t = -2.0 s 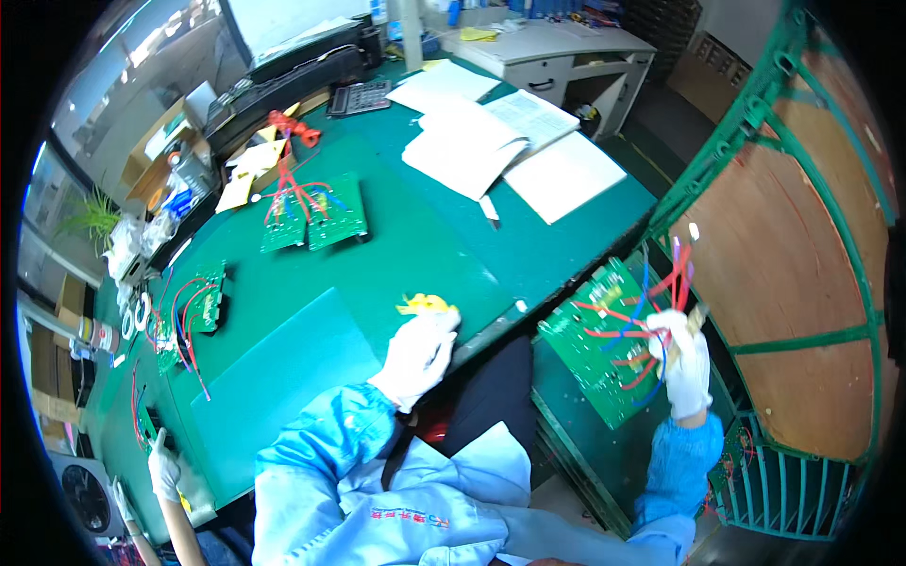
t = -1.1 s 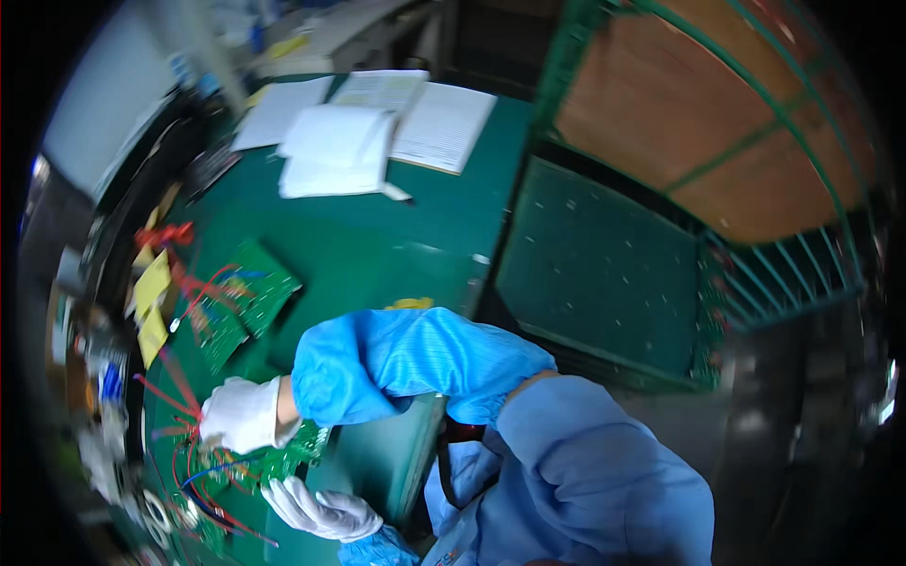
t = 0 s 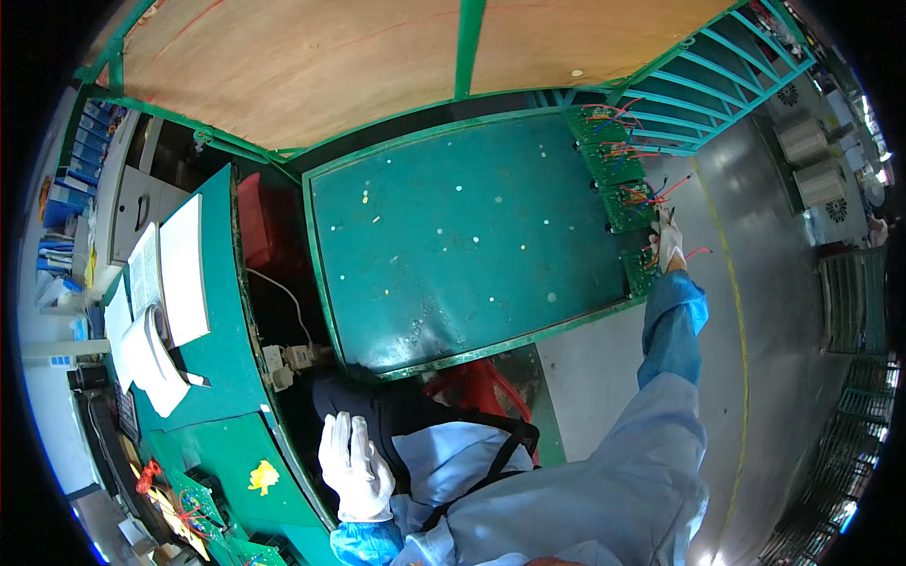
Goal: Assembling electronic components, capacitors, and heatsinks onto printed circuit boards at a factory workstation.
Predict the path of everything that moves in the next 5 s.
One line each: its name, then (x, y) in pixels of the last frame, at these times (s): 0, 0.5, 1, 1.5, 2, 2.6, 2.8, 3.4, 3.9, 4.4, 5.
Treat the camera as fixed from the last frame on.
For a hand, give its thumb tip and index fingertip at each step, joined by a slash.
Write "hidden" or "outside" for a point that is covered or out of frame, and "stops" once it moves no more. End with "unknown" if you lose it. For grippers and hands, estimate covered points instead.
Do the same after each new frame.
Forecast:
pair of green wired circuit boards: (637, 241) (623, 221) (485, 293) (198, 435) (180, 558) outside outside outside stops
left hand: (360, 452)/(359, 420) (387, 448)/(371, 419) (269, 535)/(239, 538) outside outside outside outside outside outside (291, 432)/(264, 398) (292, 432)/(269, 394)
right hand: (664, 215)/(660, 211) (634, 202)/(624, 185) (523, 206)/(511, 207) (140, 428)/(131, 397) (140, 565)/(146, 560) outside outside outside (468, 185)/(469, 171) (622, 158)/(620, 156) (613, 119)/(621, 120)

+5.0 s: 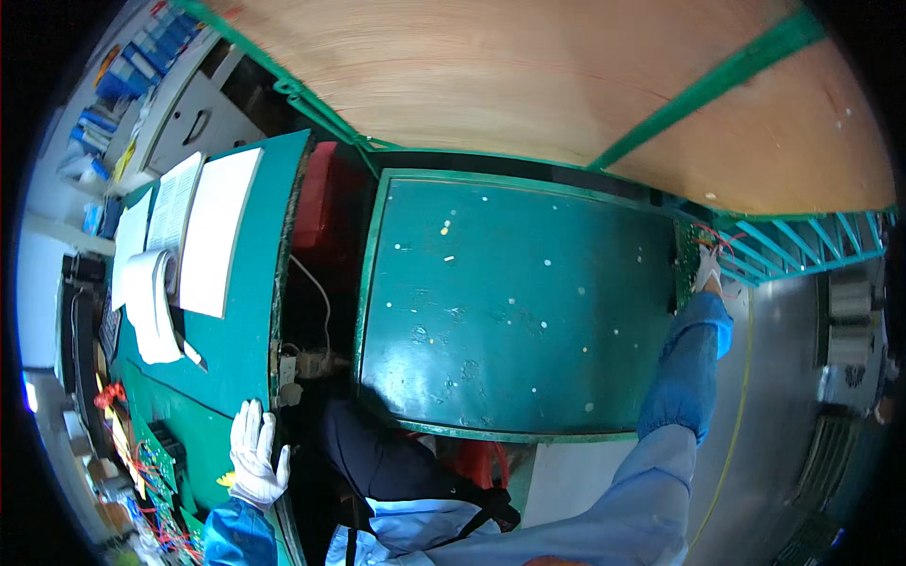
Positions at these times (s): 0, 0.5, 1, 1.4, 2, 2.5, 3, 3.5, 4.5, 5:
pair of green wired circuit boards: (691, 259) (682, 263) (633, 293) (360, 511) hidden outside outside outside stops
large green tray: (517, 304) (517, 304) (517, 304) (517, 304) (517, 304) (517, 304) (517, 304) (517, 304) (494, 334) hidden
small tan-handled hand tool: hidden hidden hidden (474, 441) hidden outside outside (231, 469) (527, 419) (589, 133)
left hand: (280, 453)/(269, 415) (287, 439)/(272, 401) (299, 437)/(280, 403) (307, 453)/(285, 425) (261, 558)/(243, 549) (247, 560)/(237, 550) outside/(241, 563) outside stops
right hand: (701, 243)/(706, 243) (690, 235)/(683, 252) (637, 270)/(620, 274) (402, 423)/(396, 400) unknown

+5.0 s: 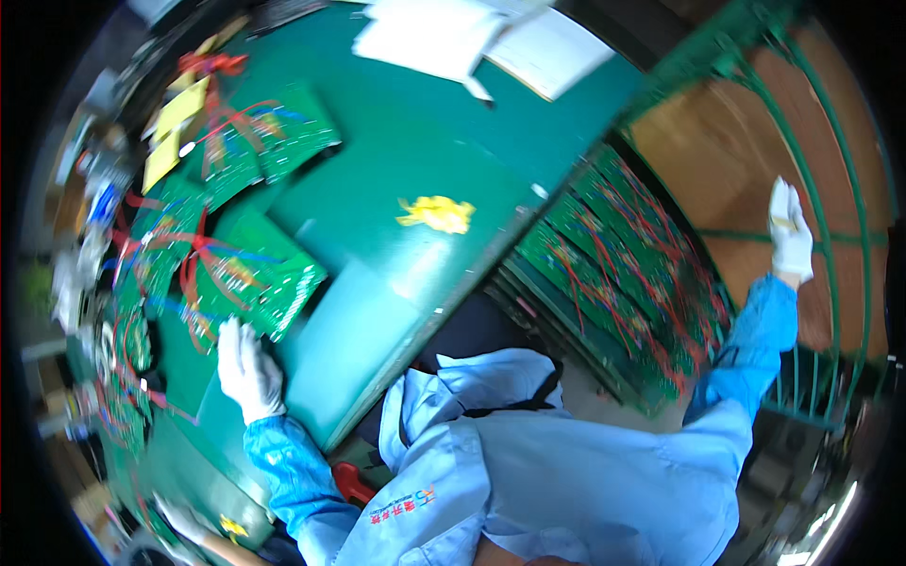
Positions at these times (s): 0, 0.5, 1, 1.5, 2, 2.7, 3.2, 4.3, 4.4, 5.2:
green circuit board with red and blue wires: (266, 272) (266, 272) (278, 264) (312, 211) (280, 241) (276, 250) stops
green circuit board with red and blue wires: (215, 314) (215, 314) (220, 311) (211, 339) (285, 399) (297, 396) (277, 410) (325, 389) stops
small tan-handled hand tool: (781, 222) (601, 199) (259, 231) (317, 169) (302, 208) (324, 344) (300, 310) (341, 364) stops
left hand: (244, 350)/(243, 327) (261, 365)/(213, 360) (235, 296)/(183, 315) (219, 341)/(207, 334) (307, 420)/(297, 400) (336, 414)/(318, 422) (318, 394)/(288, 374) (384, 390)/(371, 375) stops
right hand: (793, 211)/(790, 188) (403, 187)/(384, 180) (257, 247)/(253, 209) (316, 180)/(313, 164) (305, 202)/(272, 191) (345, 343)/(315, 343) (316, 317)/(287, 312) (362, 353)/(324, 361) (361, 354)/(321, 362) (358, 359)/(326, 356)

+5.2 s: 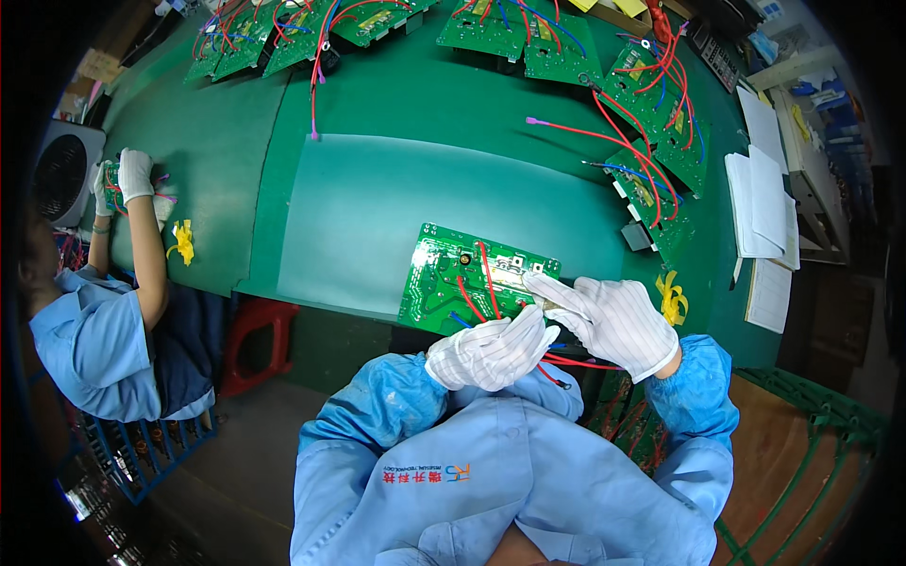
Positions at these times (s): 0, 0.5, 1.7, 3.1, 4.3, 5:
small tan-handled hand tool: (545, 300) (549, 301) hidden hidden (563, 284) (567, 285)
left hand: (526, 344)/(544, 330) (527, 340)/(546, 329) (527, 338)/(546, 328) (516, 374)/(527, 353) (401, 230)/(437, 208) (416, 314)/(414, 311)
right hand: (559, 313)/(537, 278) (563, 312)/(534, 276) (564, 300)/(528, 273) (629, 280)/(632, 257) (570, 265)/(551, 257) (579, 266)/(556, 259)

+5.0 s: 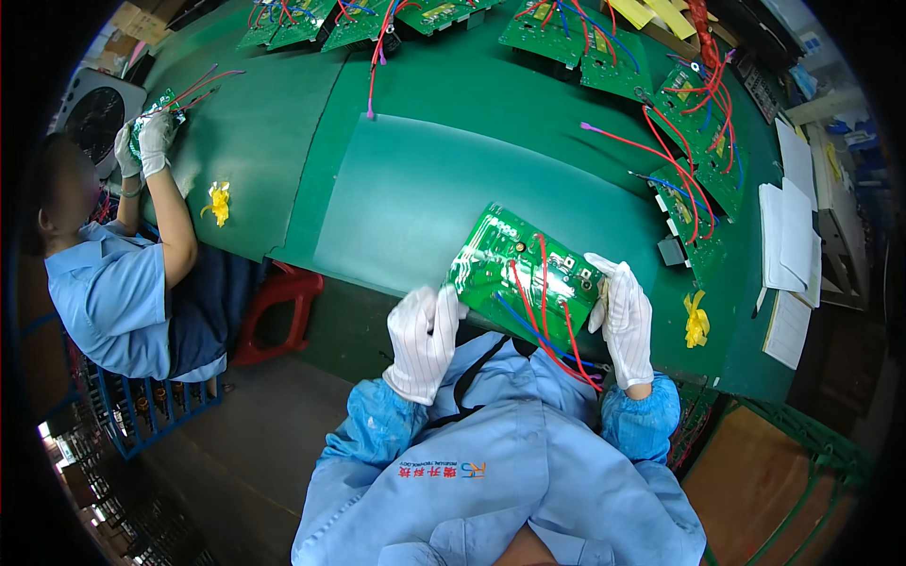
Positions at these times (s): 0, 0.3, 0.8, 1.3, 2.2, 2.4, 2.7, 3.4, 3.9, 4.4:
green circuit board with red and blue wires: (527, 279) (520, 250) (507, 256) (512, 253) (507, 254) (507, 255) (505, 251) (494, 249) stops
small tan-handled hand tool: (602, 290) (513, 372) (581, 313) (600, 247) (554, 215) (557, 213) (567, 229) (584, 245) (553, 235) (522, 226)
left hand: (451, 301)/(450, 298) (492, 225)/(495, 194) (434, 275)/(424, 190) (515, 310)/(489, 217) (508, 310)/(486, 237) (510, 310)/(486, 235) (513, 306)/(475, 238) (499, 300)/(454, 266) (492, 302)/(457, 271) (495, 302)/(460, 273)
right hand: (616, 272)/(593, 264) (507, 372)/(513, 325) (578, 325)/(575, 297) (608, 263)/(604, 232) (580, 232)/(569, 200) (582, 229)/(570, 198) (584, 243)/(579, 215) (589, 255)/(588, 223) (542, 240)/(526, 213) (546, 238)/(529, 218)

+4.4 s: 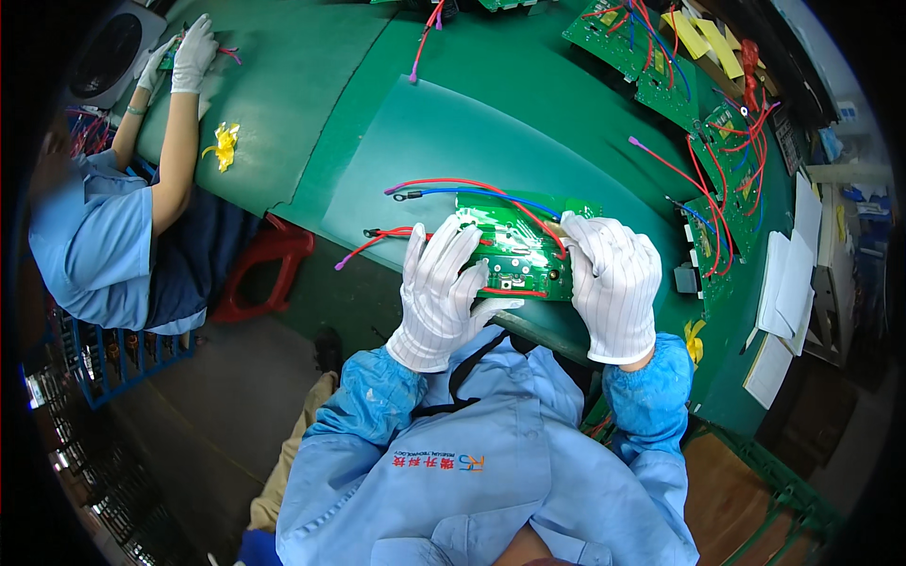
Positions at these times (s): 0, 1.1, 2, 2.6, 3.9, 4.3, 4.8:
green circuit board with red and blue wires: (524, 246) (525, 249) (519, 242) (513, 244) (550, 248) (541, 246) (536, 243)
small tan-handled hand tool: (559, 229) (595, 239) (617, 283) (588, 305) (605, 320) (587, 316) (581, 314)
left hand: (512, 299)/(487, 264) (502, 299)/(444, 238) (489, 301)/(439, 235) (485, 298)/(444, 227) (523, 297)/(501, 225) (520, 299)/(484, 230) (511, 297)/(477, 223)
right hand: (579, 245)/(570, 223) (597, 248)/(600, 227) (583, 278)/(621, 241) (573, 303)/(576, 283) (593, 310)/(597, 300) (570, 313)/(586, 294) (563, 312)/(585, 291)

